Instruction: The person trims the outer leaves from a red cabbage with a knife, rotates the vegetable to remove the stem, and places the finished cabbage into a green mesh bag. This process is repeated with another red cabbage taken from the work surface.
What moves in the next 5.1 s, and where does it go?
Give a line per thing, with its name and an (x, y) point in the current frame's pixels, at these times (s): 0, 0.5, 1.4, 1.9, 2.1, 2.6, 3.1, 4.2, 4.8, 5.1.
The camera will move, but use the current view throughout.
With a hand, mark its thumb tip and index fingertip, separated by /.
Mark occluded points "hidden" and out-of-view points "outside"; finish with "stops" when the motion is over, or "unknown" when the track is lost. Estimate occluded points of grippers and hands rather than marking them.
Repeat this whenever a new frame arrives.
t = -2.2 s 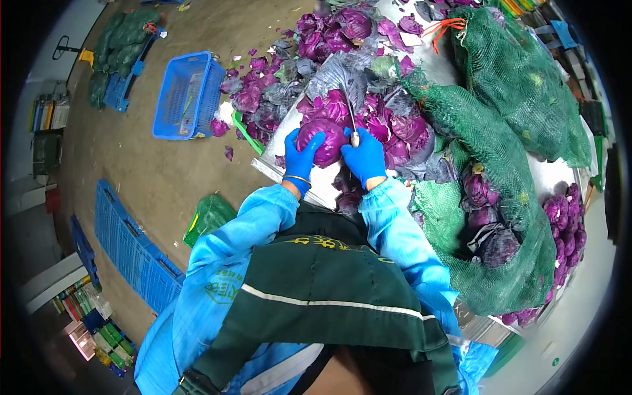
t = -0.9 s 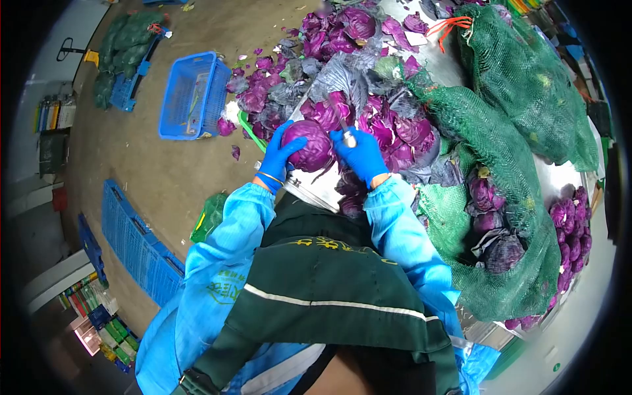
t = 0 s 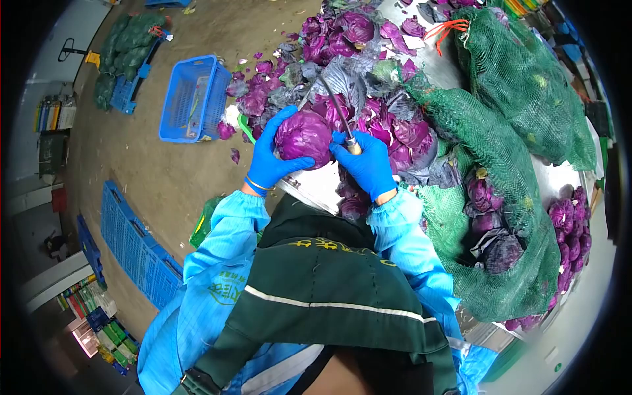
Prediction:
red cabbage: (304, 139) (315, 149) (296, 136) (311, 138) (315, 140) (324, 148) (323, 155) (308, 145) stops
curved knife with wooden handle: (341, 115) (350, 99) (342, 114) (314, 151) (316, 141) (394, 103) (333, 131) (338, 135) (315, 150) (329, 136)
left hand: (313, 163)/(292, 110) (322, 176)/(310, 118) (280, 148)/(296, 119) (279, 124)/(314, 121) (288, 124)/(321, 124) (298, 130)/(323, 134) (308, 133)/(327, 141) (326, 164)/(304, 130) (287, 146)/(317, 130) (289, 149)/(317, 133)
right hand: (332, 146)/(335, 140) (339, 129)/(344, 125) (336, 143)/(337, 124) (330, 172)/(329, 126) (331, 156)/(332, 120) (386, 135)/(408, 109) (343, 152)/(344, 129) (328, 172)/(348, 136) (324, 174)/(344, 135) (331, 165)/(346, 134)

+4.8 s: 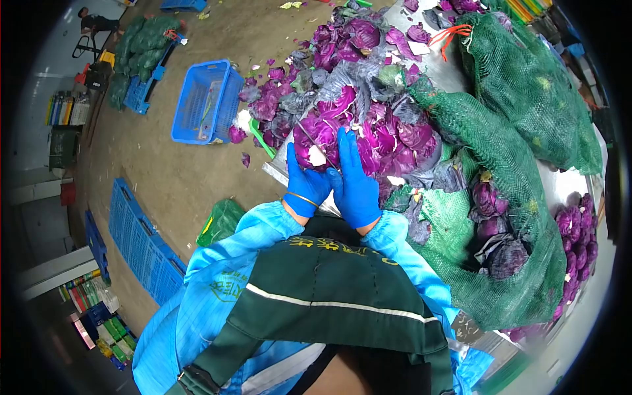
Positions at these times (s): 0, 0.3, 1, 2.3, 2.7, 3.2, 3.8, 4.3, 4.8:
red cabbage: (317, 142) (317, 144) (310, 160) (508, 340) (525, 350) (520, 334) hidden hidden hidden
red cabbage: hidden hidden hidden hidden hidden hidden (366, 175) (336, 160) (341, 155)
curved knife with wooden handle: (318, 147) (332, 135) (417, 137) (483, 344) (513, 351) (512, 347) (492, 287) (358, 176) (358, 162)
left hand: (292, 144)/(322, 130) (294, 147)/(321, 133) (273, 146)/(312, 138) (409, 141)/(418, 123) (438, 114)/(439, 93) (439, 122)/(438, 102) (379, 190)/(357, 139) (345, 179)/(332, 136) (350, 174)/(336, 130)
right hand: (327, 172)/(346, 133) (334, 163)/(348, 133) (409, 143)/(405, 137) (495, 363)/(507, 344) (521, 359)/(520, 353) (525, 349)/(524, 349) (482, 288)/(496, 263) (355, 191)/(360, 185) (361, 182)/(365, 178)

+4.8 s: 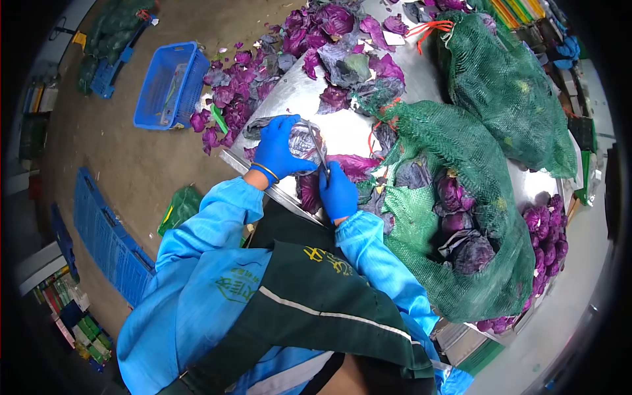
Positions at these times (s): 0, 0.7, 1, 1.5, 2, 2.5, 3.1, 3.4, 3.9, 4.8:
red cabbage: (301, 144) (299, 144) (293, 153) (292, 153) (302, 152) (302, 149) (301, 150) (306, 149) (308, 148) (314, 154)
curved knife with wooden handle: (319, 151) (338, 110) (329, 124) (304, 143) (336, 113) (319, 140) (344, 124) (322, 140) (321, 137) (343, 131)
left hand: (310, 164)/(298, 117) (304, 169)/(289, 121) (278, 135)/(257, 112) (300, 155)/(273, 131) (309, 168)/(279, 129) (308, 162)/(284, 123) (306, 165)/(283, 129) (318, 166)/(288, 121) (319, 164)/(299, 121) (324, 171)/(292, 132)
right hand: (322, 172)/(327, 168) (324, 122)/(325, 120) (313, 145)/(320, 139) (310, 159)/(317, 126) (337, 131)/(341, 119) (321, 152)/(320, 122) (349, 144)/(353, 128) (329, 149)/(336, 121) (327, 145)/(330, 122) (331, 155)/(341, 143)

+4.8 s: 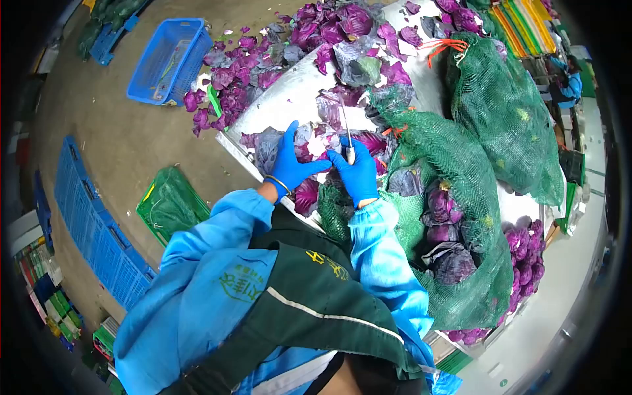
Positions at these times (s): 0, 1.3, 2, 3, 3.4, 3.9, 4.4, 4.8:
red cabbage: (315, 149) (323, 157) (311, 157) (324, 145) (333, 152) (319, 158) (328, 165) (330, 169)
curved knife with wooden handle: (348, 130) (339, 134) (350, 139) (326, 142) (357, 124) (352, 131) (381, 141) (359, 155)
left hand: (324, 167)/(295, 123) (318, 183)/(324, 128) (321, 172)/(299, 135) (330, 165)/(309, 118) (333, 177)/(327, 124) (319, 181)/(309, 128) (321, 192)/(323, 131) (321, 196)/(332, 134)
right hand: (333, 152)/(344, 142) (349, 157)/(352, 132) (335, 161)/(345, 155) (340, 162)/(347, 127) (355, 138)/(364, 125) (341, 153)/(355, 139) (360, 163)/(365, 149) (351, 163)/(357, 149)

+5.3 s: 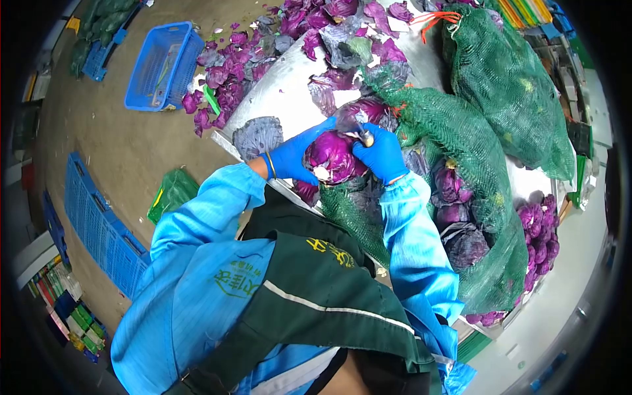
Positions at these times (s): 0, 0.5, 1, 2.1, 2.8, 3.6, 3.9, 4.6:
red cabbage: (330, 158) (315, 152) (317, 141) (330, 151) (315, 144) (294, 126) (299, 120) (296, 120)
curved knife with wooden handle: (361, 132) (362, 126) (378, 120) (367, 122) (338, 125) (401, 104) (337, 109) (377, 117)
left hand: (321, 185)/(333, 122) (312, 178)/(313, 127) (325, 166)/(314, 118) (329, 178)/(336, 125) (315, 171)/(307, 122) (291, 138)/(277, 99) (299, 122)/(274, 100) (267, 118)/(292, 98)
right hand: (354, 144)/(357, 133) (340, 159)/(347, 143) (361, 147)/(377, 127) (348, 129)/(356, 123) (330, 150)/(343, 131) (377, 122)/(391, 112) (314, 145)/(338, 118) (352, 136)/(366, 114)

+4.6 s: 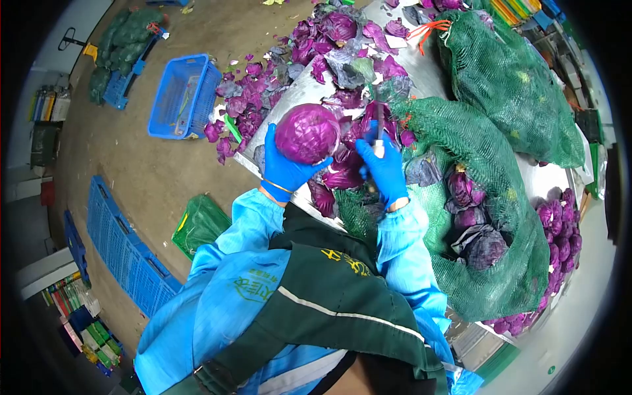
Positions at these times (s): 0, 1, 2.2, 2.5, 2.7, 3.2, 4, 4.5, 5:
red cabbage: (307, 134) (324, 148) (337, 158) (337, 159) (334, 162) (332, 166) (329, 173) (330, 156) (326, 167)
curved knife with wooden handle: (380, 126) (387, 135) (380, 113) (400, 119) (359, 130) (361, 157) (382, 134) (378, 144) (402, 134)
left hand: (281, 133)/(303, 116) (285, 129)/(317, 128) (319, 140)/(328, 135) (305, 136)/(327, 145) (311, 142)/(328, 145) (316, 134)/(334, 143) (317, 143)/(330, 147) (316, 144)/(324, 134) (323, 183)/(326, 138)
right hand: (359, 145)/(370, 126) (364, 153)/(368, 136) (375, 134)/(379, 124) (387, 139)/(401, 124) (357, 160)/(359, 144) (361, 170)/(364, 138) (384, 150)/(379, 148) (349, 176)/(358, 158) (375, 154)/(379, 154)

